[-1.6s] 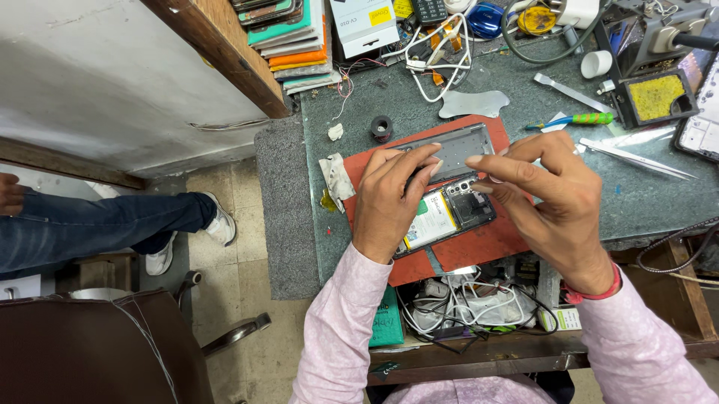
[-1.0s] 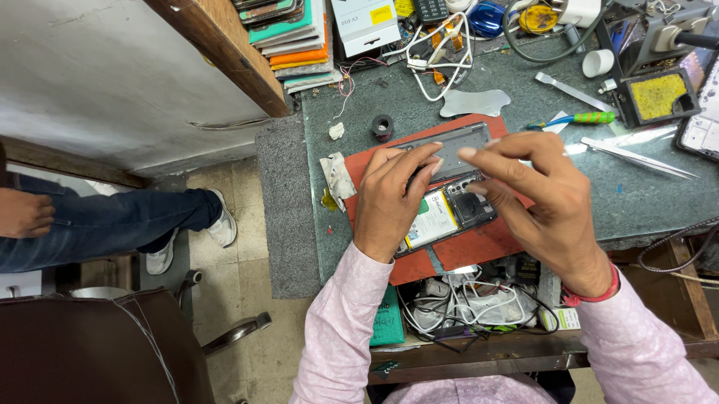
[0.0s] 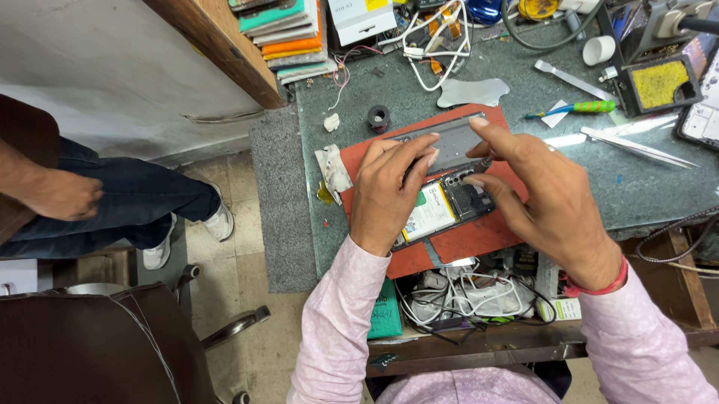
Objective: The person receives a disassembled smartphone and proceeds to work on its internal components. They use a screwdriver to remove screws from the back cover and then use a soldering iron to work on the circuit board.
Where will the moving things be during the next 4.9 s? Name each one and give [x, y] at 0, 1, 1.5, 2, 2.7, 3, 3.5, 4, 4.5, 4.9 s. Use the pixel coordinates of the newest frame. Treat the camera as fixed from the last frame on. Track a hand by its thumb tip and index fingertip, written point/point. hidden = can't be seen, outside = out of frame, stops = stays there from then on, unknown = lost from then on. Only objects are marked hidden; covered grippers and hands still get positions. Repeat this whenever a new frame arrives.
small screwdriver with red cap: [481, 164] [506, 150] [506, 151] [506, 152] [517, 145] [518, 143] [525, 141] [536, 169] [514, 172] [500, 175]
right hand: [490, 175]/[481, 126] [492, 157]/[515, 103] [490, 158]/[514, 105] [489, 159]/[511, 109] [504, 148]/[537, 97] [506, 143]/[536, 95] [515, 141]/[546, 89] [520, 162]/[566, 123] [492, 171]/[525, 134] [486, 180]/[491, 154]

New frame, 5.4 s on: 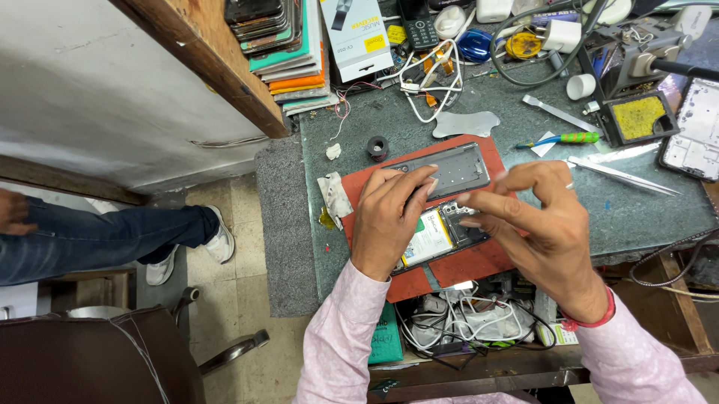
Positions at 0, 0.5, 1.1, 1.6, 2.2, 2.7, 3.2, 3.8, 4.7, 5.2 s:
small screwdriver with red cap: [476, 211] [486, 209] [489, 205] [493, 199] [482, 205] [496, 202] [507, 187] [499, 192] [545, 170] outside
right hand: [482, 214]/[469, 191] [492, 206]/[474, 182] [501, 208]/[482, 182] [501, 205]/[480, 174] [495, 209]/[472, 180] [504, 206]/[482, 171] [503, 199]/[510, 145] [498, 203]/[498, 154] [543, 172]/[580, 118] [702, 123]/[698, 111]

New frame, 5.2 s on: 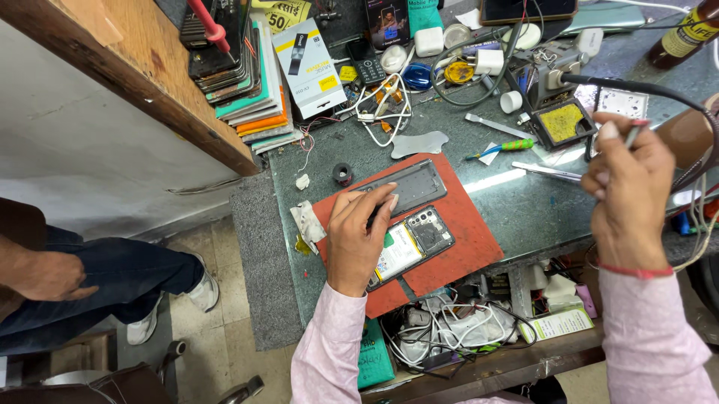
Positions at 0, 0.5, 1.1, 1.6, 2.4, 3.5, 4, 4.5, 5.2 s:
small screwdriver with red cap: [627, 144] [632, 62] [636, 56] [627, 59] [622, 67] [630, 85] [629, 101] [543, 188] [532, 189]
left hand: [394, 203]/[392, 185] [392, 201]/[391, 184] [393, 202]/[391, 185] [393, 201]/[391, 184] [393, 201]/[391, 184] [395, 202]/[393, 186] [395, 202]/[393, 186] [422, 220]/[410, 194] [422, 258]/[417, 242]
right hand: [605, 127]/[601, 118] [582, 51]/[590, 53] [589, 45]/[590, 49] [587, 56]/[587, 53] [599, 70]/[607, 71] [609, 84]/[617, 94] [587, 96]/[596, 99] [500, 187]/[498, 188] [497, 191]/[506, 188]

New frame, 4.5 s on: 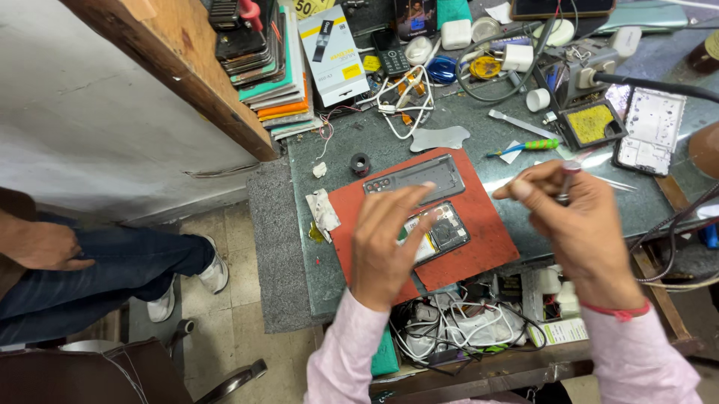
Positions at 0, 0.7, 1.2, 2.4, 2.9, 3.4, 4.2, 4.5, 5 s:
small screwdriver with red cap: [564, 189] [550, 190] [565, 184] [471, 212] [484, 218] [484, 217] [619, 119] [606, 116] [545, 128]
small round silver magnet: hidden [445, 272] hidden [421, 216] [438, 216] [435, 212] [357, 192] stops
left hand: [438, 215]/[428, 188] [435, 253]/[430, 237] [456, 291]/[452, 269] [410, 209]/[409, 199] [437, 227]/[433, 209] [429, 221]/[426, 206] [354, 198]/[354, 187] stops
right hand: [519, 185]/[517, 187] [514, 191]/[524, 188] [541, 179]/[551, 178] [440, 210]/[437, 194] [453, 211]/[447, 206] [460, 196]/[459, 195] [595, 122]/[602, 120] [575, 114]/[584, 115] [550, 131]/[547, 126]

